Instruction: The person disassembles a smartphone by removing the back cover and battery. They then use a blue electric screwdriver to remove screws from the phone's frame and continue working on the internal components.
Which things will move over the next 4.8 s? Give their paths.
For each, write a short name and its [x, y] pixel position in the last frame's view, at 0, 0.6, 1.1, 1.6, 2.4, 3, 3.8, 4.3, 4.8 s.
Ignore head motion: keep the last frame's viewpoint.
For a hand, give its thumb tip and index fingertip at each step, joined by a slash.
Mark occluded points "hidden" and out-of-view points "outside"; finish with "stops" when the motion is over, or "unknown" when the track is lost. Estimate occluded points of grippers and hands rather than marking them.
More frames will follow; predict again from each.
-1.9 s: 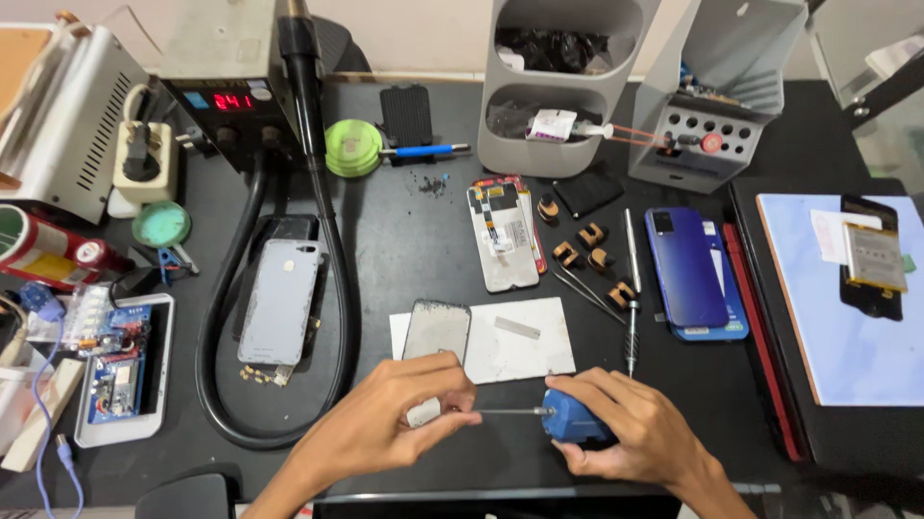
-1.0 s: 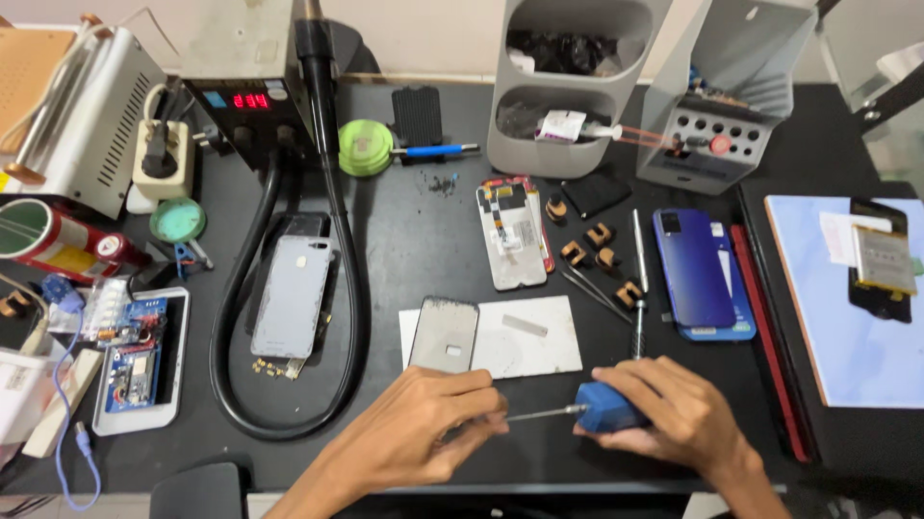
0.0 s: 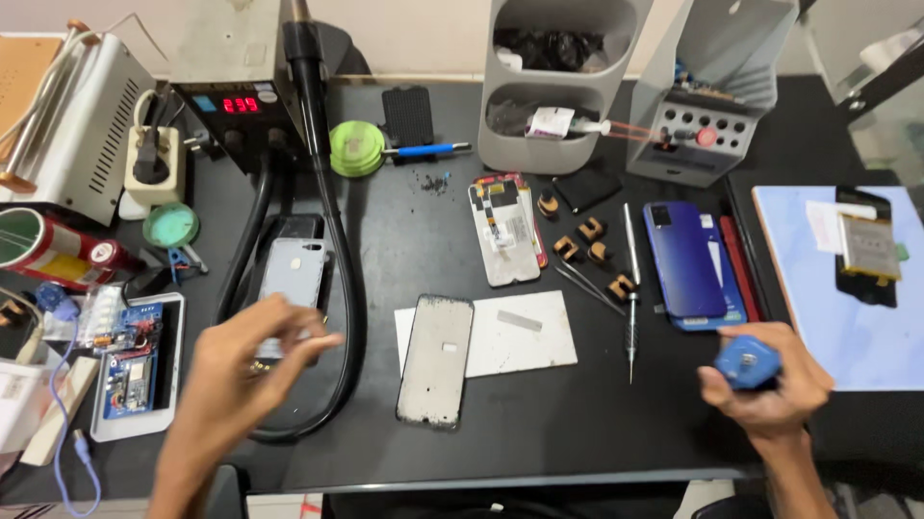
blue electric screwdriver: [749, 363] [621, 371] [607, 370] [608, 367] [612, 365] [614, 369] [594, 363] [596, 369] [589, 358]
gray phone frame with black rim: [435, 360] [435, 360] [435, 360] [435, 360] [442, 364] [428, 344] [450, 348] [443, 343] [439, 342]
left hand: [330, 341]/[312, 331] [412, 247]/[397, 241] [407, 206]/[416, 204] [418, 284]/[385, 286] [450, 356]/[405, 343] [425, 323]/[431, 320] [419, 287]/[473, 327] [421, 288]/[473, 314] [435, 292]/[485, 334]
right hand: [692, 359]/[730, 327] [593, 388]/[618, 343] [585, 393]/[605, 346] [584, 390]/[604, 343] [586, 382]/[610, 340] [586, 389]/[610, 347] [574, 385]/[588, 325] [583, 392]/[585, 324] [576, 378]/[579, 320]

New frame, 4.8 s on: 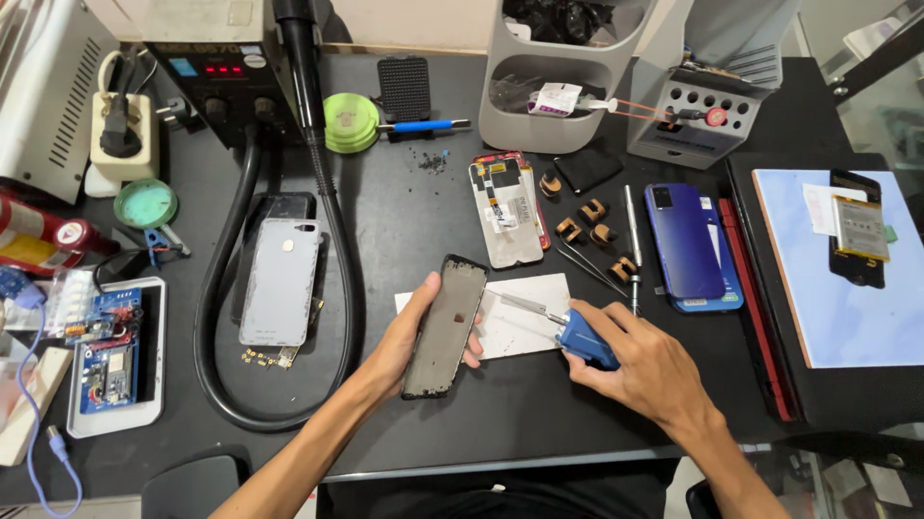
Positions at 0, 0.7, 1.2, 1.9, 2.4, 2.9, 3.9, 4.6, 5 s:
blue electric screwdriver: [586, 340] [577, 343] [569, 350] [564, 358] [559, 361] [558, 370] [556, 373] [560, 364] [552, 369]
gray phone frame with black rim: [445, 327] [443, 331] [448, 338] [433, 329] [429, 323] [426, 315] stops
left hand: [431, 275]/[481, 317] [439, 284]/[482, 298] [446, 292]/[477, 295] [418, 276]/[471, 292] [407, 268]/[469, 284] [393, 260]/[462, 277] [404, 262]/[461, 275] [392, 257]/[455, 272] [390, 258]/[455, 273]
right hand: [573, 361]/[577, 303] [564, 365]/[569, 306] [556, 369]/[562, 313] [553, 379]/[554, 319] [550, 386]/[550, 328] [548, 394]/[545, 336] [546, 396]/[543, 340] [549, 386]/[551, 328] [541, 393]/[542, 336]

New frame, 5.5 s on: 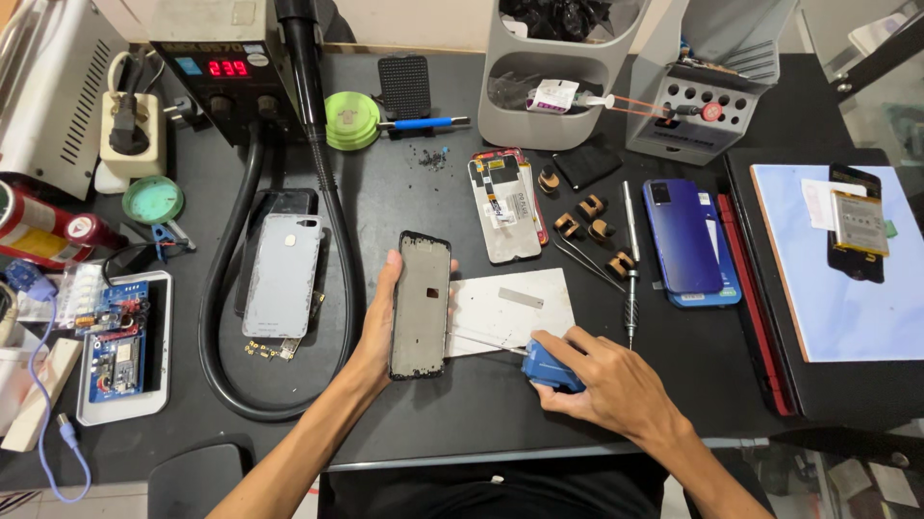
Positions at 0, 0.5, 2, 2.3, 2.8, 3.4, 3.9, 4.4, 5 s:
blue electric screwdriver: [552, 366] [551, 369] [549, 358] [551, 362] [555, 365] [552, 371] [554, 370] [550, 373] [570, 365]
gray phone frame with black rim: [420, 306] [419, 304] [409, 286] [417, 285] [419, 284] [421, 281] [423, 279] [418, 276] [453, 208]
left hand: [390, 253]/[455, 268] [387, 254]/[453, 267] [372, 258]/[431, 250] [380, 256]/[439, 252] [382, 254]/[442, 253] [383, 252]/[443, 251] [387, 252]/[442, 254] [381, 251]/[438, 252] [399, 184]/[478, 177]

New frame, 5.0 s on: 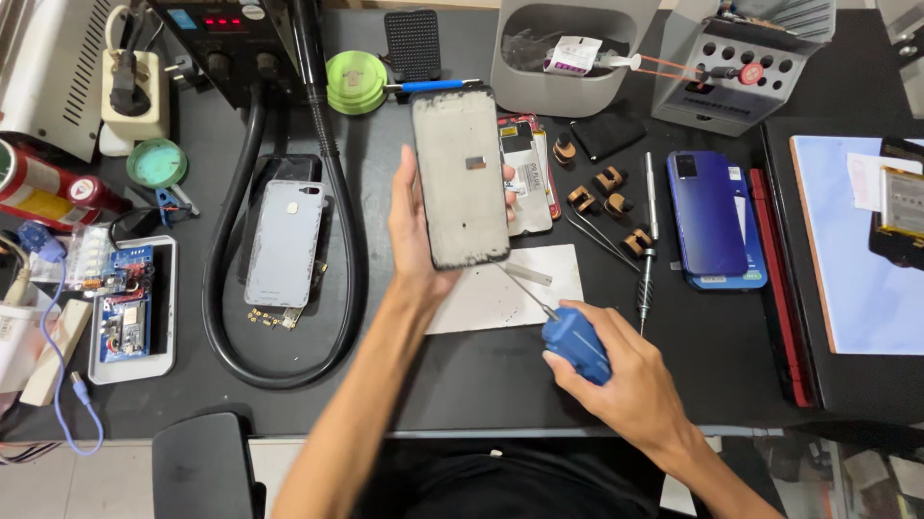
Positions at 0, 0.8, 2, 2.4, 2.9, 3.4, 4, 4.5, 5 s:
blue electric screwdriver: [576, 343] [583, 395] [575, 402] [578, 401] [592, 387] [586, 390] [579, 393] [583, 392] [575, 396]
gray phone frame with black rim: [461, 177] [423, 265] [418, 270] [418, 269] [436, 257] stops
left hand: [404, 151]/[488, 145] [361, 267]/[439, 231] [360, 278]/[427, 232] [360, 281]/[428, 233] [378, 262]/[455, 223] [383, 267]/[443, 223] [385, 270]/[453, 231] stops
right hand: [548, 358]/[562, 306] [559, 416]/[568, 357] [556, 420]/[556, 361] [557, 418]/[560, 361] [568, 405]/[581, 345] [568, 404]/[576, 347] [560, 411]/[565, 352] [560, 409]/[566, 353] [555, 417]/[558, 358]

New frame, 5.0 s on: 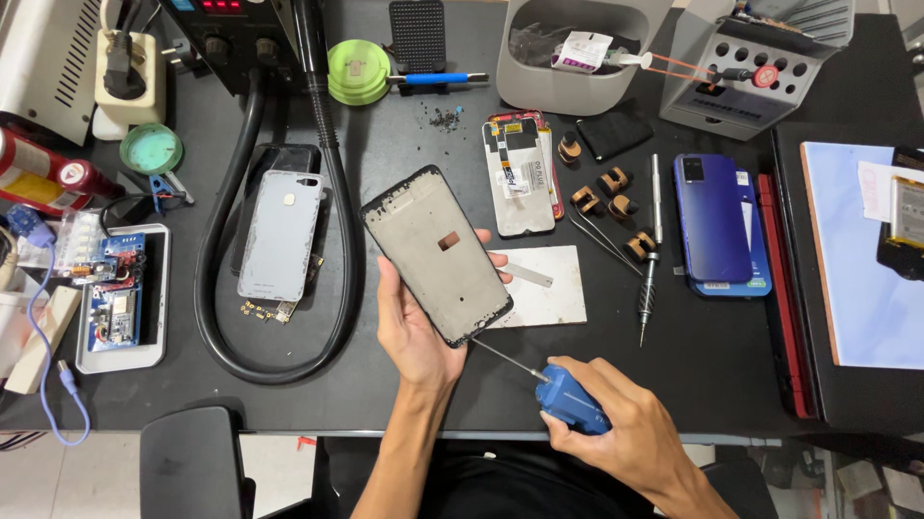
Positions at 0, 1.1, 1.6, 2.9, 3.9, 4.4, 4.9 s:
blue electric screwdriver: [570, 399] [598, 397] [587, 404] [576, 403] [584, 399] [567, 401] [545, 398]
gray phone frame with black rim: [437, 255] [442, 281] [447, 285] stops
left hand: [379, 261]/[455, 221] [409, 285]/[384, 262] [510, 302]/[510, 282] [506, 265]/[510, 266] [421, 151]/[409, 150] [414, 182]/[391, 186] [419, 241]/[398, 221]
right hand: [550, 420]/[555, 361] [591, 386]/[557, 355] [582, 387]/[540, 366] [565, 411]/[530, 374] [563, 393]/[546, 380] [552, 393]/[527, 379] [538, 383]/[503, 365]

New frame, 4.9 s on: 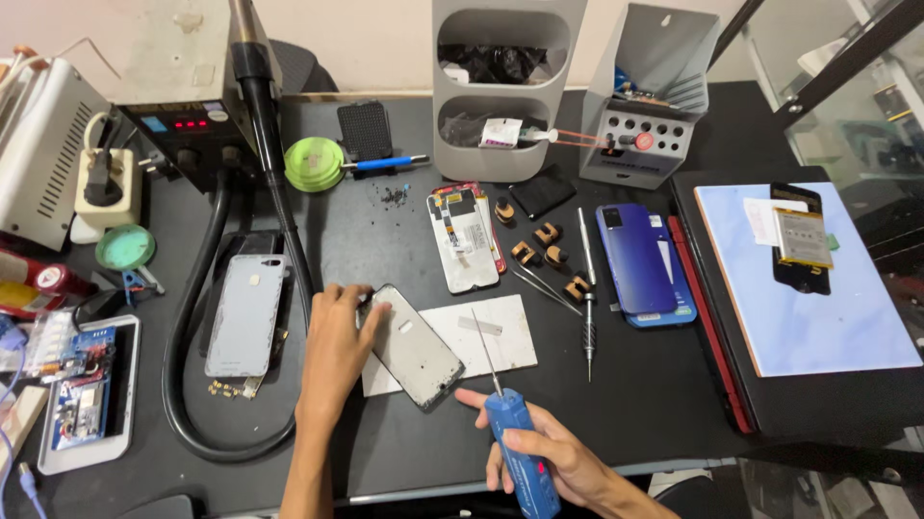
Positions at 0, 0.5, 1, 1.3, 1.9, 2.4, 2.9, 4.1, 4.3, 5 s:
blue electric screwdriver: [520, 447] [523, 449] [532, 442] [539, 441] [567, 415] [560, 426] [554, 416] [548, 419] [540, 424] [512, 480]
gray phone frame with black rim: [410, 346] [410, 352] [418, 350] [422, 339] [399, 317] [395, 272] [412, 283] [447, 298] [443, 295] [383, 289]
left hand: [385, 307]/[365, 290] [394, 313]/[380, 304] [410, 323]/[394, 289] [444, 332]/[443, 293] [414, 302]/[431, 279] [344, 265]/[435, 239] [371, 270]/[455, 253] [413, 257]/[499, 278] [404, 267]/[477, 268] [321, 301]/[415, 253]
right hand: [510, 431]/[477, 419] [517, 430]/[486, 426] [529, 420]/[497, 415] [537, 424]/[503, 415] [566, 396]/[535, 383] [539, 447]/[536, 394] [534, 433]/[540, 378] [533, 442]/[535, 383] [525, 447]/[528, 389] [478, 480]/[489, 470]

